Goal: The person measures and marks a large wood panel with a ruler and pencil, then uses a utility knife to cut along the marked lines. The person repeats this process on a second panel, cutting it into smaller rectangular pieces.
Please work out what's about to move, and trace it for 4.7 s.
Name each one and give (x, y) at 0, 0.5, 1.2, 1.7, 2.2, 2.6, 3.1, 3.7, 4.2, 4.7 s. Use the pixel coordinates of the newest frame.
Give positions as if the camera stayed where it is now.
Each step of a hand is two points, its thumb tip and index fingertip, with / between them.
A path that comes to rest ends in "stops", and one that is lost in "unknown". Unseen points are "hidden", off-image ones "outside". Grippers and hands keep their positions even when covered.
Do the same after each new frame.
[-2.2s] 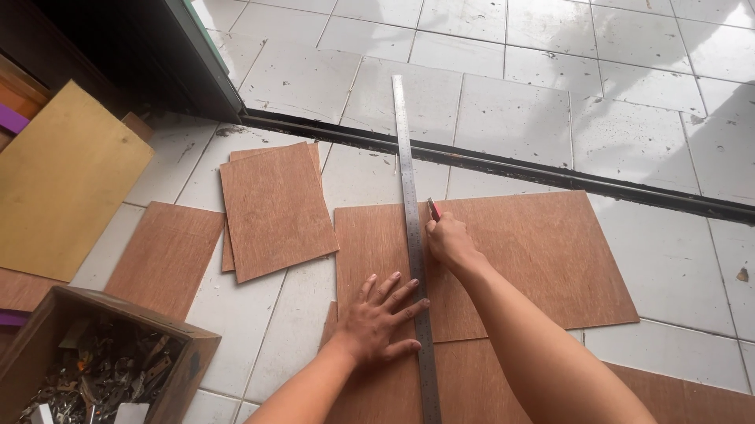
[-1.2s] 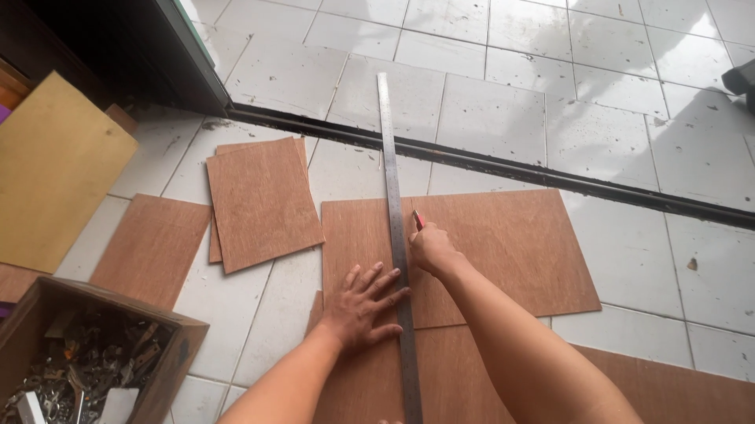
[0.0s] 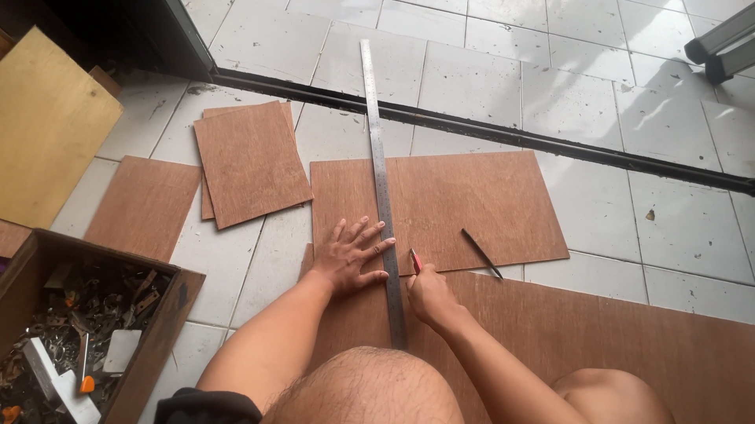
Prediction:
long steel ruler: (382, 194) (382, 194) (392, 205) (414, 203) (414, 202) (414, 203) (418, 203) (437, 196) (427, 184) (427, 184)
red utility knife: (416, 263) (426, 297) (403, 208) (424, 202) (425, 202) (427, 203) (441, 201) (459, 192) (393, 182) (405, 236)
wide plywood panel: (466, 212) (466, 212) (466, 212) (483, 199) (487, 200) (489, 199) (500, 207) (524, 212) stops
small plywood rectangle: (349, 221) (349, 221) (349, 221) (365, 218) (371, 207) (392, 193) (334, 206) (346, 188) stops
left hand: (388, 276)/(394, 241) (389, 274)/(394, 235) (357, 243)/(358, 216) (325, 217)/(303, 208) (332, 194)/(330, 183) (383, 170)/(375, 166) (291, 204)/(281, 196) (387, 236)/(382, 198) (384, 240)/(376, 202) (387, 239)/(379, 203)
right hand: (416, 278)/(426, 281) (423, 308)/(427, 317) (393, 237)/(413, 216) (408, 237)/(431, 207) (412, 236)/(431, 207) (414, 237)/(433, 207) (420, 232)/(445, 208) (445, 203)/(451, 205) (390, 189)/(396, 201) (408, 246)/(409, 258)

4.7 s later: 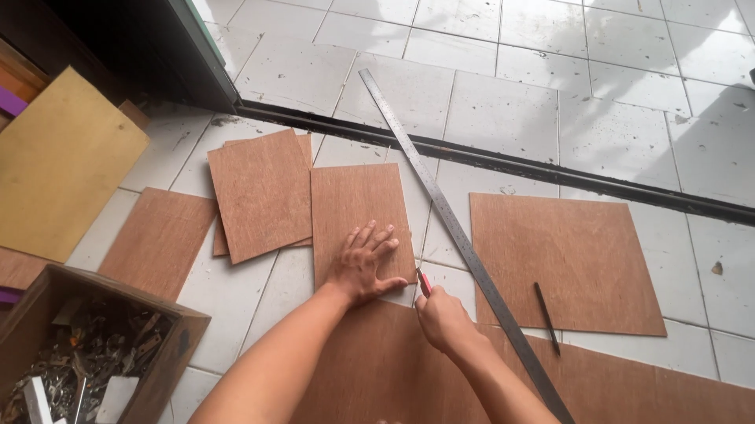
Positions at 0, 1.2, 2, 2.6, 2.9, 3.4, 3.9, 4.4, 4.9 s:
long steel ruler: (455, 230) (455, 230) (472, 263) (473, 269) (477, 273) (560, 222) (552, 294) (565, 307) (587, 315)
red utility knife: (425, 285) (426, 269) (504, 293) (505, 285) (505, 285) (593, 219) (659, 296) (695, 311) (527, 365)
wide plywood panel: (562, 263) (562, 263) (562, 263) (562, 263) (562, 263) (521, 237) (456, 234) (467, 230) (467, 230)
small plywood rectangle: (361, 228) (340, 202) (262, 189) stops
left hand: (405, 285)/(397, 244) (296, 254)/(289, 227) (416, 309)/(410, 285) (480, 301)/(465, 284) (487, 313)/(477, 289) (460, 294)/(450, 259) (379, 289)/(369, 260) (377, 272)/(367, 254) (378, 240)/(349, 244)
right hand: (427, 298)/(429, 309) (398, 271)/(410, 264) (483, 308)/(492, 293) (490, 304)/(508, 299) (494, 302)/(494, 297) (571, 234)/(587, 234) (637, 304)/(640, 299) (675, 314)/(678, 320) (520, 377)/(514, 369)

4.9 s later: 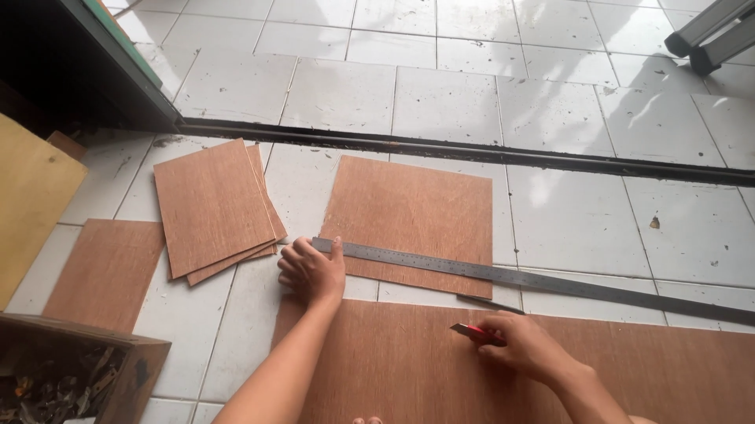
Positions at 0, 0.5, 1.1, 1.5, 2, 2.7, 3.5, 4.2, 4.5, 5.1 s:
long steel ruler: (543, 283) (539, 280) (535, 277) (532, 276) (529, 274) (525, 272) (526, 272) (527, 271) (532, 275) (521, 269)
dark pencil: (490, 304) (478, 286) (516, 258) (513, 253) (462, 221) (444, 223) (444, 227) (500, 236) (527, 274) (522, 281)
wide plywood panel: (412, 224) (412, 224) (412, 224) (412, 224) (412, 224) (412, 224) (412, 224) (412, 224) (412, 224) (397, 247)
left hand: (339, 241)/(309, 248) (351, 244)/(323, 244) (351, 233)/(331, 241) (347, 231)/(329, 240) (350, 230)/(330, 240) (349, 230)/(330, 240) (350, 231)/(330, 240) (352, 230)/(331, 236) (344, 239)/(324, 241) (300, 291)/(306, 248)
right hand: (486, 351)/(480, 345) (498, 305)/(505, 310) (516, 274)/(510, 263) (514, 267)/(511, 257) (437, 217)/(432, 233) (425, 229)/(432, 249) (423, 231)/(429, 248) (489, 237)/(487, 245) (505, 280)/(510, 260) (501, 277)/(501, 269)

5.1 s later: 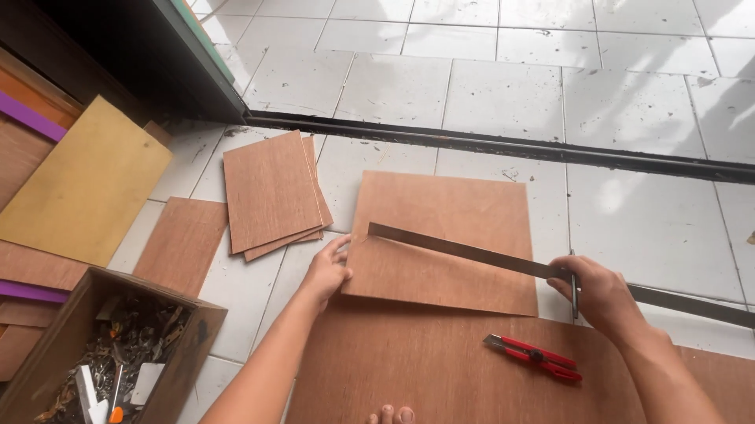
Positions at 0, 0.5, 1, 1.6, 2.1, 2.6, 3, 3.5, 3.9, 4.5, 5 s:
long steel ruler: (578, 277) (572, 272) (553, 266) (557, 261) (566, 265) (565, 265) (545, 258) (548, 263) stops
dark pencil: (573, 285) (571, 283) (552, 273) (555, 271) (565, 279) (506, 260) (471, 219) (480, 216) (470, 222) (466, 225) (465, 226)
wide plywood panel: (442, 241) (433, 292) stops
left hand: (345, 276)/(353, 237) (331, 303)/(338, 276) (383, 229)/(347, 236) (378, 227)/(346, 239) stops
right hand: (554, 283)/(554, 275) (549, 282)/(544, 262) (534, 279)/(526, 261) (539, 271)/(536, 253) (560, 272)/(555, 250) (483, 250)/(478, 245) (452, 204)/(447, 216) (462, 200)/(453, 221) (453, 211)/(453, 235) (449, 216)/(454, 238) (448, 215)/(455, 238)

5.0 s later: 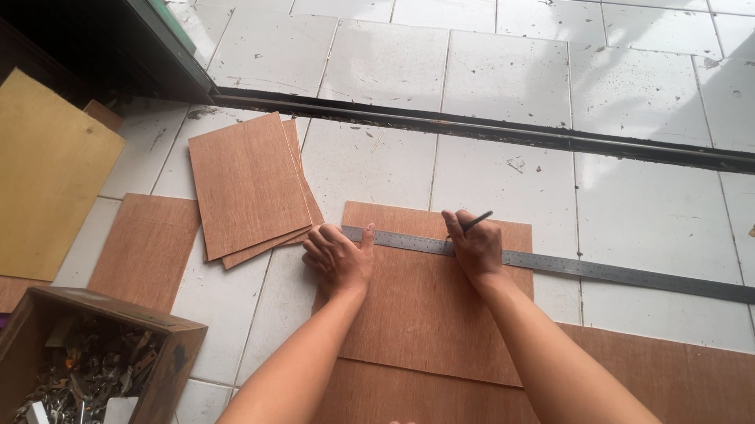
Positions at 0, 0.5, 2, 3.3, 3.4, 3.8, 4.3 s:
long steel ruler: (558, 265) (566, 267) (467, 202) (423, 244) (423, 244) (423, 244) (424, 233)
red utility knife: hidden hidden hidden (550, 357) (550, 351) (611, 282) (434, 334)
dark pencil: (470, 225) (503, 219) (457, 170) (572, 307) stops
wide plywood panel: (429, 291) (429, 291) (408, 246) (420, 248) (420, 248) (426, 244) (424, 242)
left hand: (371, 231)/(337, 234) (370, 229)/(340, 235) (422, 286)/(419, 247) (534, 411)/(525, 351) (533, 409)/(524, 351) (412, 257)/(410, 235) (425, 246)/(420, 209)
right hand: (449, 211)/(455, 236) (480, 197)/(469, 203) (445, 159)/(453, 145) (531, 337)/(548, 314) (540, 334)/(548, 320) (607, 303)/(608, 302) (435, 355)/(441, 330)

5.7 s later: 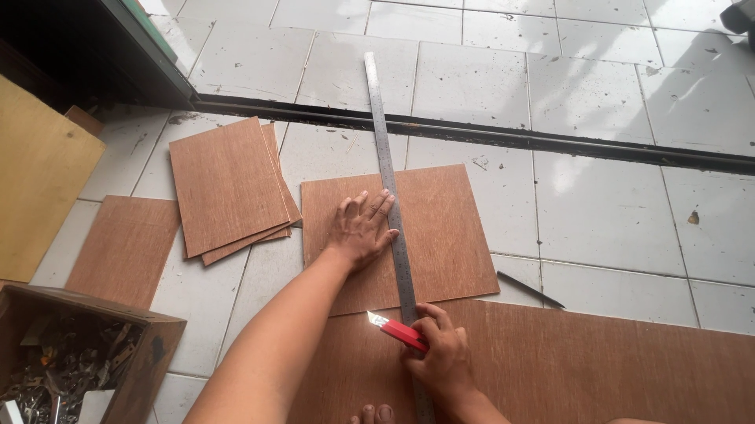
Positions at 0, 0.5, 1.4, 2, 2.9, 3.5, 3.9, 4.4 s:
red utility knife: (401, 332) (401, 334) (419, 321) (415, 192) (399, 183) (408, 224) (412, 268) (418, 308)
left hand: (397, 232)/(392, 197) (398, 237)/(387, 202) (402, 262)/(390, 197) (399, 259)/(390, 203) (389, 249)/(391, 201) (391, 255)/(393, 204) (399, 264)/(388, 209) (397, 259)/(390, 207)
right hand: (410, 354)/(414, 335) (409, 351)/(415, 337) (410, 329)/(414, 322) (403, 201)/(410, 209) (389, 202)/(408, 203) (403, 251)/(415, 256) (413, 283)/(427, 289) (417, 324)/(432, 328)

